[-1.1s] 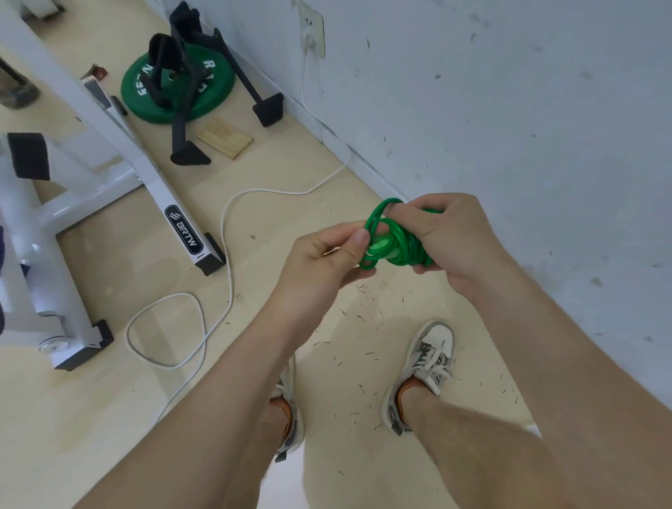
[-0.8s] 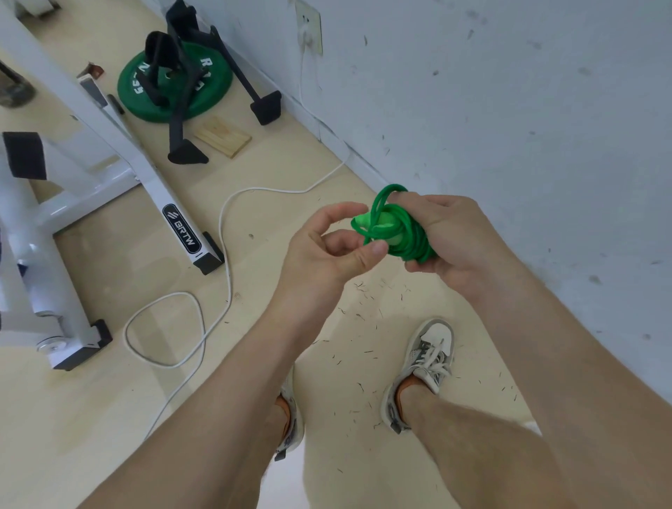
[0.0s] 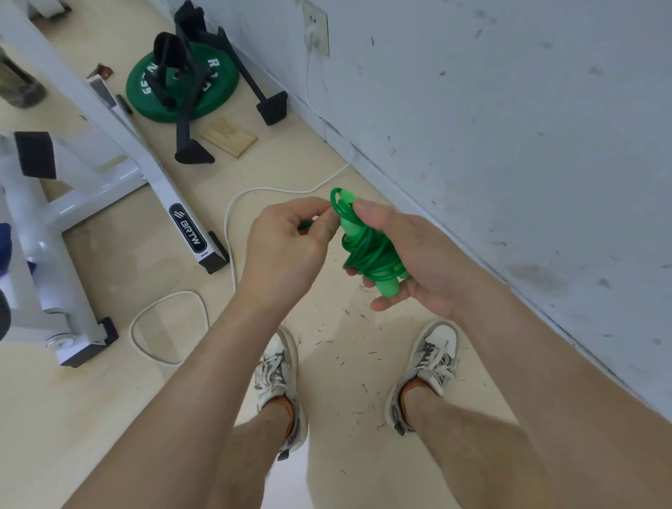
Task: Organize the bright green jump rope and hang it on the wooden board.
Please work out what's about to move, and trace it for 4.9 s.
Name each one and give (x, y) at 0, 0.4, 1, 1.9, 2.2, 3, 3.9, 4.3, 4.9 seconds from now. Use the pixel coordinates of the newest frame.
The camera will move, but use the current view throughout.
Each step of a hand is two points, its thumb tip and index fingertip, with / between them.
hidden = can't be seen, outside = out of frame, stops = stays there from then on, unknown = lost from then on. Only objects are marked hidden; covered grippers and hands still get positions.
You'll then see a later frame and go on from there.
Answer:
bright green bundled jump rope: (371, 250) (355, 246) (367, 251) (357, 294) (418, 297) hidden hidden hidden hidden
left hand: (337, 205)/(352, 221) (310, 200)/(327, 213) (324, 217)/(326, 232) (340, 217)/(359, 189) (316, 148)/(336, 72) unknown
right hand: (350, 204)/(340, 247) (347, 201)/(334, 248) (337, 265)/(341, 255) (334, 320)/(330, 254) (365, 220)/(365, 233) unknown

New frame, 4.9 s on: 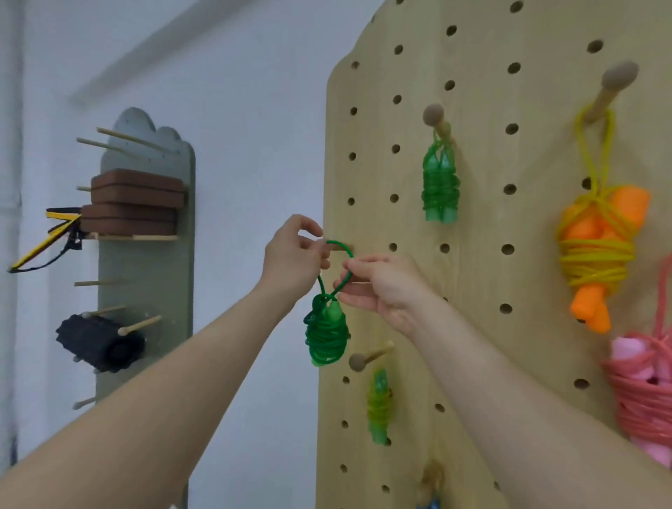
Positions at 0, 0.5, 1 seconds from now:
bright green bundled jump rope: (327, 330) (344, 317) (341, 319)
right hand: (345, 268)/(344, 268) (361, 256)/(356, 253) (351, 250)/(353, 247)

